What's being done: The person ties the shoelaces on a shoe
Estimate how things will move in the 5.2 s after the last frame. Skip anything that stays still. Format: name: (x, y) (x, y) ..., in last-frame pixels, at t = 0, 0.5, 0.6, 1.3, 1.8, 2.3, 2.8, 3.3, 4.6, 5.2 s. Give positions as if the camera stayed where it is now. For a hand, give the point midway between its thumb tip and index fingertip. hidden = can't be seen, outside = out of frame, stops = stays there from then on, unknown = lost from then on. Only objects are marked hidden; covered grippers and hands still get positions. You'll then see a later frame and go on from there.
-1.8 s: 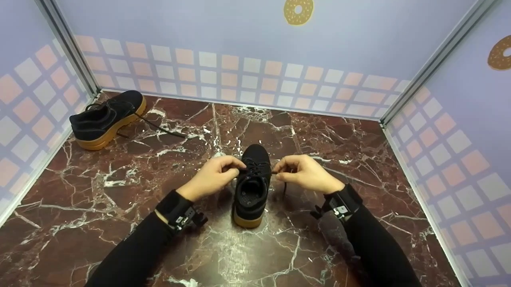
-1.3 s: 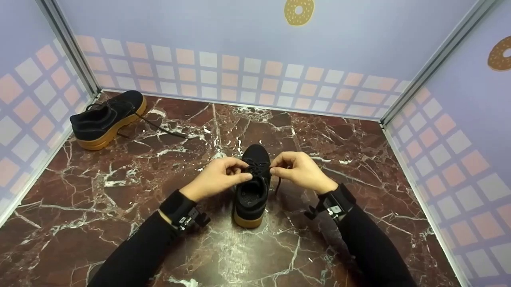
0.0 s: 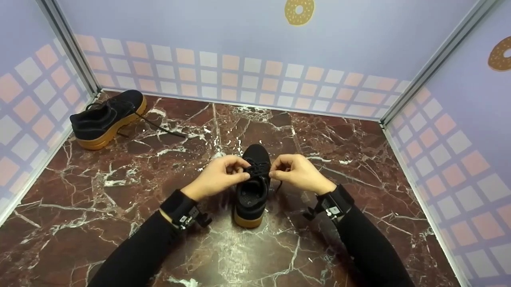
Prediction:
right hand: (269, 172) (260, 169) (259, 168) (258, 165) (255, 164) (259, 166) (259, 169) (257, 167) stops

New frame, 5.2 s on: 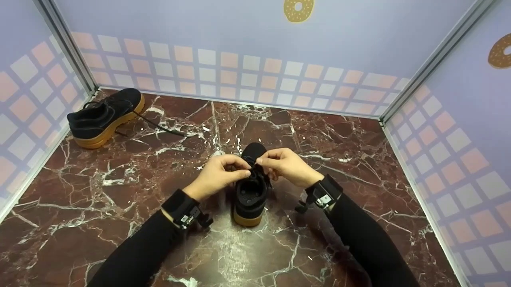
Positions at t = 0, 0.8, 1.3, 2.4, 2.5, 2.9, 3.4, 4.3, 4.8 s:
right hand: (255, 162) (254, 162) (258, 158) (262, 159) (262, 159) (264, 160) (264, 160) (261, 163) (267, 163)

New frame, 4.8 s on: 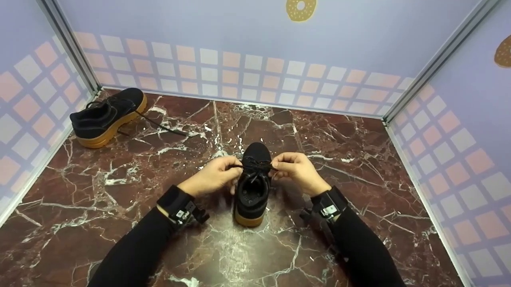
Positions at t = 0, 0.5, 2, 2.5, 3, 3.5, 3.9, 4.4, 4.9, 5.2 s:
right hand: (269, 163) (271, 163) (272, 158) (256, 179) (254, 181) (259, 184) (261, 185) (260, 161) (265, 161) (266, 160)

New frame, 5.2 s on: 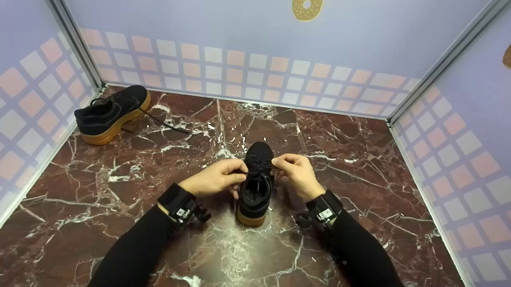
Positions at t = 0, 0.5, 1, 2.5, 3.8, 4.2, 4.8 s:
left hand: (244, 176) (243, 175) (242, 170) (236, 169) (258, 142) (258, 142) (264, 145)
right hand: (270, 160) (270, 159) (270, 159) (272, 156) (259, 177) (254, 188) (266, 186)

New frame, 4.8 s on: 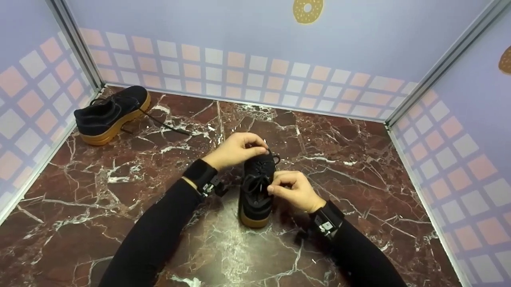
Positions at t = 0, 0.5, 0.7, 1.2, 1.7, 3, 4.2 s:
left hand: (265, 147) (271, 148) (268, 148) (266, 150) (254, 156) (242, 169) (247, 177)
right hand: (267, 188) (268, 188) (266, 189) (253, 187) (270, 188) (272, 172) (278, 163)

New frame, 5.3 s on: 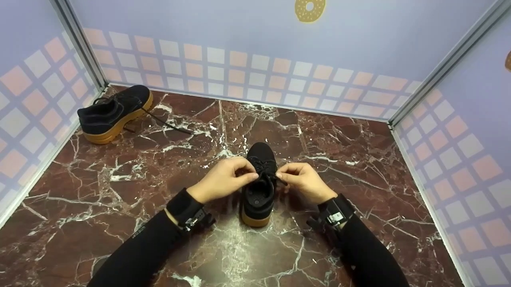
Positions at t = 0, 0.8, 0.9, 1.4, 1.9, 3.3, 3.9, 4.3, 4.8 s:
black sneaker with tan sole: (259, 185) (260, 185) (260, 185) (259, 185) (259, 185) (274, 174) (320, 157) (338, 153) (344, 151)
left hand: (253, 173) (241, 181) (242, 181) (242, 172) (240, 186) (261, 171) (307, 150) (326, 147) (335, 146)
right hand: (274, 174) (278, 177) (278, 176) (279, 172) (281, 184) (285, 174) (331, 155) (351, 151) (359, 149)

